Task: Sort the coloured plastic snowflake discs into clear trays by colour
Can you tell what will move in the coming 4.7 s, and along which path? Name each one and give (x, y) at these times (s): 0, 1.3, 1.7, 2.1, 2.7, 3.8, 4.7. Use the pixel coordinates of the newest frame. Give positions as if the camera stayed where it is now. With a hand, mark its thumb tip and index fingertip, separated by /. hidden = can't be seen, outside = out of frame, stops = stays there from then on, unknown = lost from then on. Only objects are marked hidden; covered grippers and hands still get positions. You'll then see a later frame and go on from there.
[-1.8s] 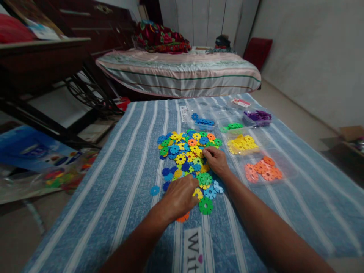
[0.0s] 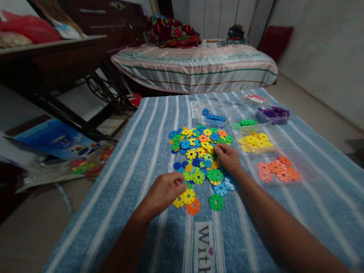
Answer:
yellow snowflake disc: (188, 196) (191, 199) (190, 199) (191, 200) (230, 144) hidden hidden
yellow snowflake disc: (179, 200) (179, 200) (179, 200) (179, 200) (179, 200) (179, 205) (238, 134)
left hand: (187, 186)/(184, 188) (187, 199)/(188, 195) (188, 200)/(188, 198) (186, 204)/(186, 200) (226, 146)/(221, 147) (177, 209)/(175, 204) (241, 140)/(240, 139)

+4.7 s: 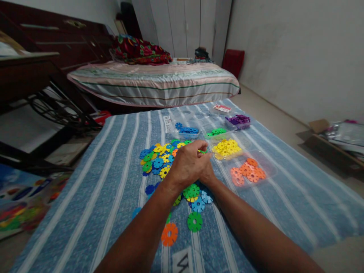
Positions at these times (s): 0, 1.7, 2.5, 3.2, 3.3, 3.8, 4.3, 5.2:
green snowflake disc: (192, 192) (192, 192) (192, 192) (193, 188) (192, 185) (211, 134) hidden hidden
green snowflake disc: (195, 221) (195, 221) (195, 221) (195, 221) (195, 221) (195, 221) (197, 222) (207, 155)
left hand: (209, 154)/(209, 153) (209, 186)/(212, 183) (189, 196)/(188, 194) (191, 193)/(184, 201) (190, 190)/(183, 197) (207, 126)/(205, 130) (192, 219)/(187, 220) (205, 155)/(200, 158)

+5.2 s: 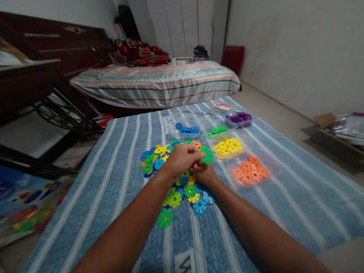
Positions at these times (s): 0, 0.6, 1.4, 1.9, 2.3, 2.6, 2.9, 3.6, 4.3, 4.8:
green snowflake disc: (190, 190) (190, 190) (190, 190) (192, 187) (191, 167) hidden hidden hidden hidden hidden
green snowflake disc: (165, 218) (165, 218) (165, 218) (165, 218) (165, 218) (165, 218) (165, 218) (164, 220) (187, 195) hidden
left hand: (205, 156)/(200, 159) (187, 183)/(184, 188) (195, 198)/(191, 193) (191, 190)/(189, 196) (191, 164)/(187, 170) (201, 141)/(200, 141) (184, 176)/(181, 180) (166, 221)/(162, 219) (190, 188)/(182, 190) (195, 147)/(192, 150)

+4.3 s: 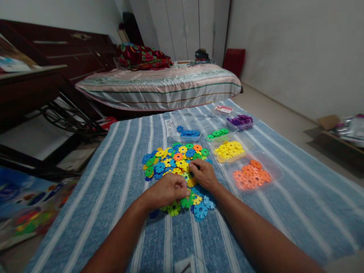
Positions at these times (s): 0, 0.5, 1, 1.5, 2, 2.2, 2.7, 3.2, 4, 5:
left hand: (191, 192)/(183, 195) (196, 151)/(193, 153) (166, 180)/(163, 182) (147, 192)/(146, 194) (147, 209)/(147, 214) (160, 208)/(158, 213) (182, 192)/(181, 186) (180, 192)/(181, 186) (186, 192)/(188, 192) (201, 205)/(197, 206)
right hand: (191, 166)/(188, 170) (190, 164)/(187, 171) (191, 166)/(188, 171) (191, 167)/(190, 172) (191, 166)/(193, 173) (195, 162)/(193, 171) (212, 149)/(200, 160) (209, 148)/(198, 160) (205, 148)/(199, 158) (202, 151)/(198, 159)

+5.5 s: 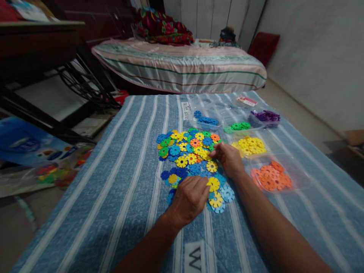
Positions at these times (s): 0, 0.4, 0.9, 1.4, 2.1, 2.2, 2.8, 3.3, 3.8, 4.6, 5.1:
left hand: (207, 186)/(209, 188) (200, 178)/(202, 180) (196, 176)/(198, 176) (196, 173)/(196, 170) (195, 173)/(194, 176) (196, 176)/(194, 173) (194, 175)/(194, 174) (191, 175)/(193, 177) (188, 178)/(189, 177) (186, 171)/(184, 173) (189, 173)/(187, 177)
right hand: (221, 142)/(215, 148) (213, 147)/(213, 149) stops

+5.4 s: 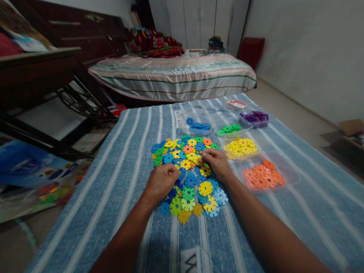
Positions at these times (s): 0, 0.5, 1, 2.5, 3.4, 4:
left hand: (180, 172)/(177, 179) (188, 132)/(187, 132) (193, 186)/(189, 180) (199, 180)/(197, 182) (196, 173)/(192, 176) (209, 183)/(208, 182)

